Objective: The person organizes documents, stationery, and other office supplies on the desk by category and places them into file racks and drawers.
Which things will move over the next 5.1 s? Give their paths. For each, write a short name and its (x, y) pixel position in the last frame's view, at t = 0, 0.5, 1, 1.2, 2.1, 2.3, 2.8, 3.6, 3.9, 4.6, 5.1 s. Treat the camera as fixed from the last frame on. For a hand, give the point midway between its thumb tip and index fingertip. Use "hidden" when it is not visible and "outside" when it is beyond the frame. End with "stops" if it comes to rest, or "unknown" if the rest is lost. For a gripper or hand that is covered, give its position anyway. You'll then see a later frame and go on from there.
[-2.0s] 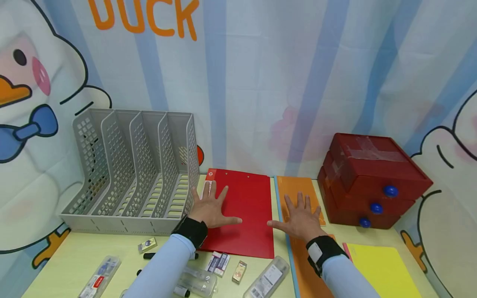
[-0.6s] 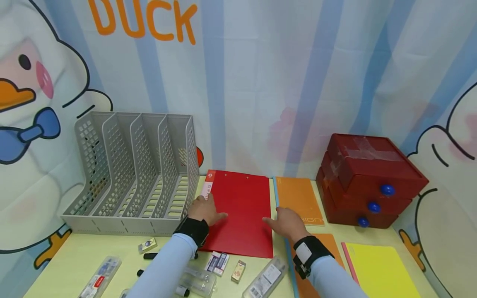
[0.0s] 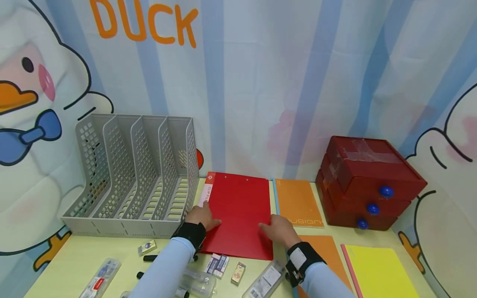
red clip file folder: (238, 215) (237, 215) (236, 213) (237, 211) (244, 190) (247, 186) (245, 188) (173, 135) (104, 92) (86, 121) (115, 147)
left hand: (214, 209) (210, 204) (207, 204) (210, 202) (213, 190) (216, 185) (217, 183) (168, 159) (121, 139) (102, 152) (120, 165)
right hand: (262, 218) (265, 213) (264, 216) (264, 216) (275, 199) (277, 194) (280, 189) (284, 241) stops

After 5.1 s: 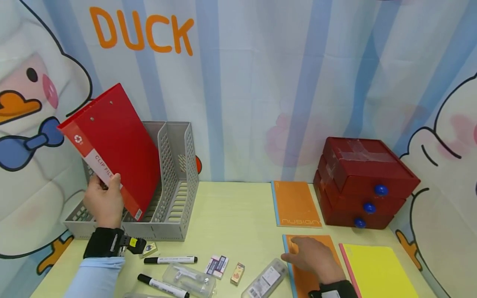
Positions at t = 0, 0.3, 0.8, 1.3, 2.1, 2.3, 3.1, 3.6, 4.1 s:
red clip file folder: (116, 151) (122, 158) (126, 166) stops
left hand: (120, 169) (125, 175) (126, 184) (130, 171) (143, 170) (175, 174) (219, 225) (221, 227) (223, 228)
right hand: (283, 242) (284, 242) (286, 241) (287, 241) (288, 241) (290, 240) (312, 250) (315, 251) (317, 249)

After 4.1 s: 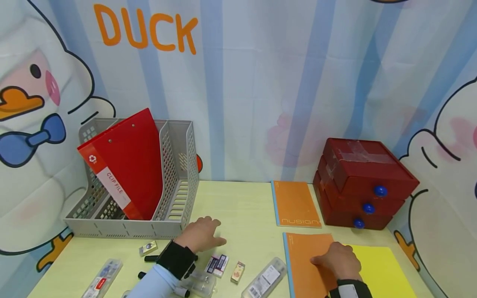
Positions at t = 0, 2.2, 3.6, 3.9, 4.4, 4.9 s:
orange notebook with blue spine: (312, 269) hidden (275, 224) (267, 221) (234, 185) (188, 160)
left hand: (223, 228) (228, 225) (251, 204) (246, 202) (216, 177) (174, 157)

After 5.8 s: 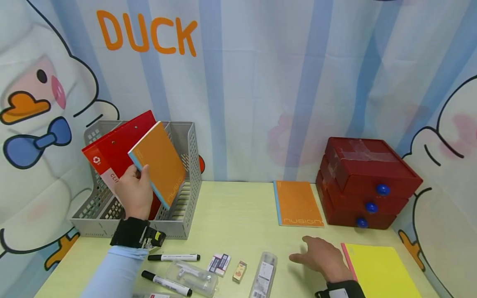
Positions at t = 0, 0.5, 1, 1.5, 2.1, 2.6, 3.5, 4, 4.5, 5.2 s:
orange notebook with blue spine: (159, 163) (170, 166) (173, 171) (175, 171) (175, 167) (170, 170) stops
orange notebook with blue spine: (298, 204) (298, 204) (298, 204) (298, 204) (298, 204) (298, 204) (298, 204) (278, 197) (266, 205) (262, 210)
left hand: (153, 163) (168, 169) (167, 173) (169, 174) (177, 162) (217, 177) (222, 217) (220, 220) (223, 221) (225, 221)
right hand: (292, 242) (291, 242) (293, 244) (293, 244) (292, 238) (296, 232) (300, 213) (301, 213) (294, 219) (295, 220)

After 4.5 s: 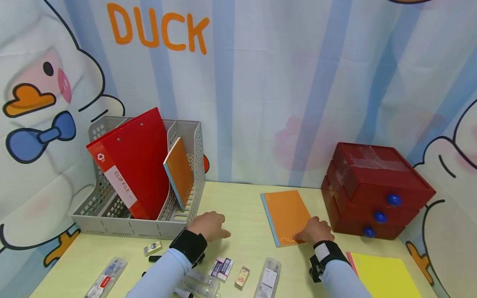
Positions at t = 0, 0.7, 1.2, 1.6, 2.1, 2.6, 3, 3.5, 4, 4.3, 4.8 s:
orange notebook with blue spine: (288, 218) (285, 221) (282, 218) (272, 213) (257, 213) (257, 215) (257, 218) (244, 202) (220, 169) (199, 151) (161, 133)
left hand: (227, 224) (228, 224) (229, 221) (232, 213) (235, 207) (237, 201) (239, 201) (229, 190) (208, 168) (191, 156) (157, 146)
right hand: (299, 224) (300, 225) (296, 213) (288, 208) (275, 211) (278, 218) (279, 220) (287, 238) (288, 243) stops

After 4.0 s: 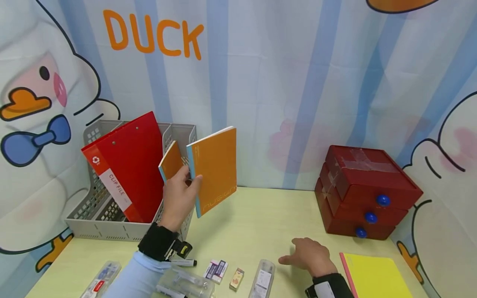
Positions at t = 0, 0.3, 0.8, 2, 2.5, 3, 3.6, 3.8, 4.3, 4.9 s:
orange notebook with blue spine: (214, 171) (193, 152) (156, 135) (175, 172) stops
left hand: (203, 170) (185, 158) (152, 148) (171, 173) (170, 181) (169, 179) (207, 177) (218, 188) (218, 226) (217, 225)
right hand: (282, 245) (282, 245) (282, 244) (281, 245) (279, 245) (280, 246) (282, 245) (285, 244) (299, 244) (344, 254)

